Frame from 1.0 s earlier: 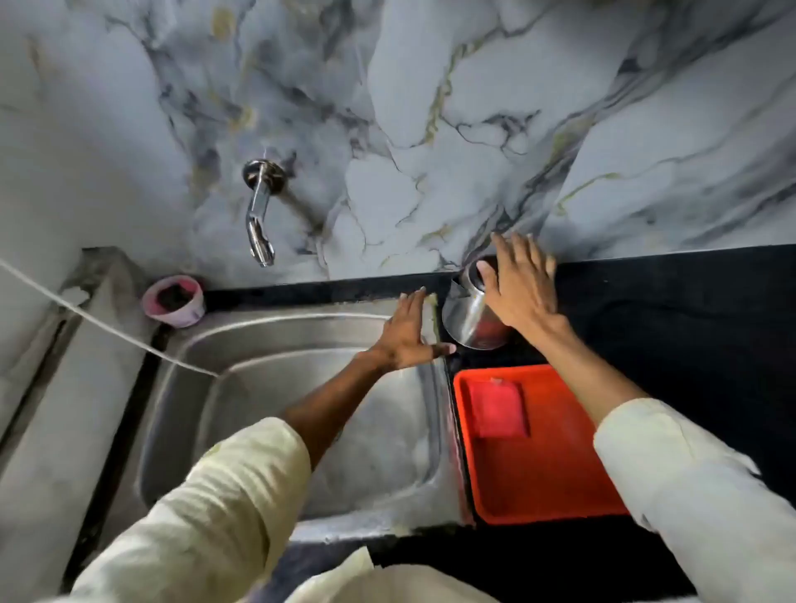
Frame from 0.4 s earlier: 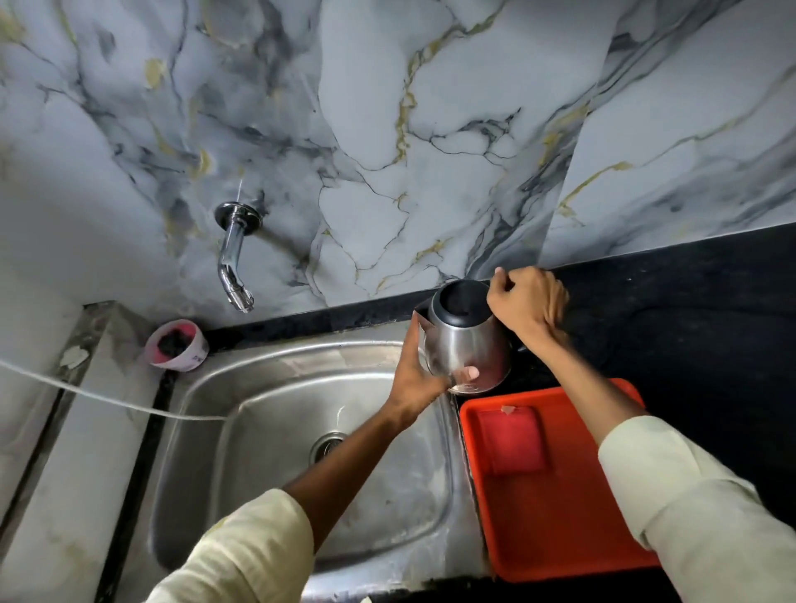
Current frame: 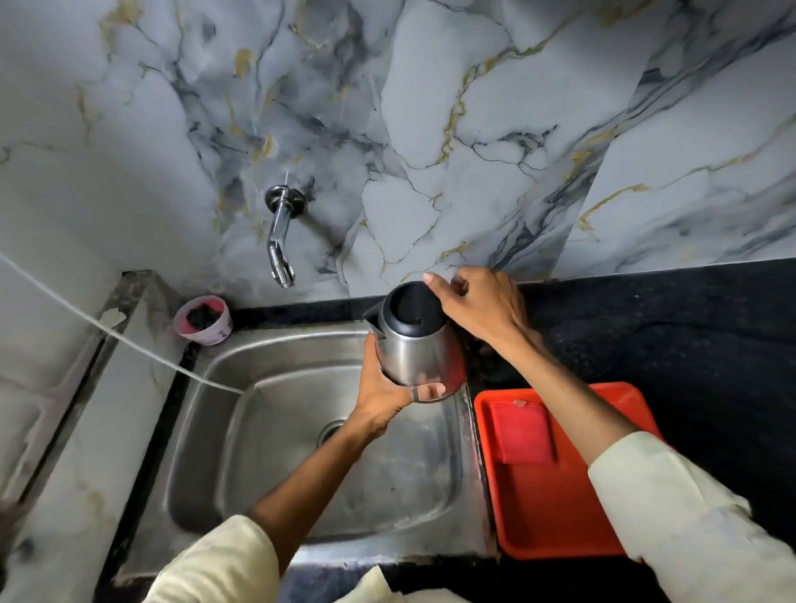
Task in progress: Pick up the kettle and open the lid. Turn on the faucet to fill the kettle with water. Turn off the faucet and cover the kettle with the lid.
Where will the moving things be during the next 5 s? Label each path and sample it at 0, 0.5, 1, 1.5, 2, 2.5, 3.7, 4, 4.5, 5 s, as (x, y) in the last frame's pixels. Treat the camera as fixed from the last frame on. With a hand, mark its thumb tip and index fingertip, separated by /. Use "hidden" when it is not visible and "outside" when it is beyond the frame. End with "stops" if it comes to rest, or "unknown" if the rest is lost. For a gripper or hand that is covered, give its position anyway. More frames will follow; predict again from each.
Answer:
steel electric kettle with black lid and handle: (419, 341) (339, 357) (329, 344) (313, 337) (321, 341) (324, 338) (320, 333) (318, 335) (321, 340) (339, 363)
left hand: (442, 393)/(401, 325) (350, 408)/(323, 337) (298, 273)/(287, 275) (291, 272)/(286, 283) (268, 319)/(275, 277) (269, 320)/(274, 276) (285, 281)/(283, 260) (285, 285)/(267, 266) (291, 318)/(256, 276) (328, 418)/(312, 347)
right hand: (429, 274)/(464, 302) (366, 336)/(344, 313) (351, 356)/(352, 314) (340, 349)/(337, 317) (351, 371)/(353, 349) (348, 365)/(353, 345) (346, 358)/(354, 335) (345, 357)/(350, 332) (354, 355)/(349, 330) (352, 341)/(378, 315)

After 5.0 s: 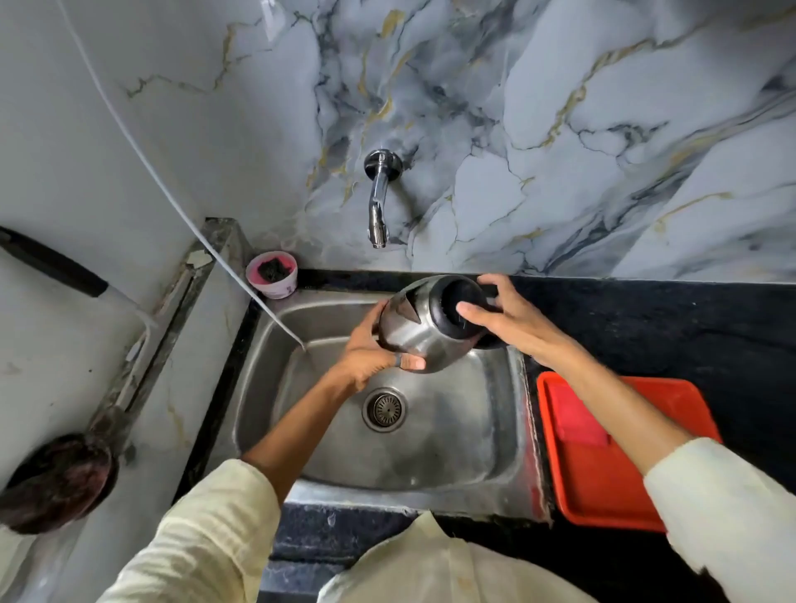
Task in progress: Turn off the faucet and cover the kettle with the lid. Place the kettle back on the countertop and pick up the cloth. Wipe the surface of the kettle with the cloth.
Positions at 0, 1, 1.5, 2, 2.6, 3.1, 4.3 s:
steel electric kettle with black lid and handle: (432, 322) (585, 313) stops
red folded cloth: (577, 415) (577, 415) (577, 415) (576, 412) (581, 368) (586, 337) (580, 309)
left hand: (422, 370)/(395, 307) (520, 340)/(496, 287) (521, 333)/(501, 290) (515, 370)/(504, 324) (547, 317)/(588, 272) (539, 320)/(594, 284) (579, 302)/(585, 311)
right hand: (462, 299)/(473, 282) (619, 315)/(621, 286) (617, 310)/(611, 277) (580, 411)/(605, 420) (590, 360)/(579, 353) (598, 335)/(586, 327) (598, 278)/(584, 263)

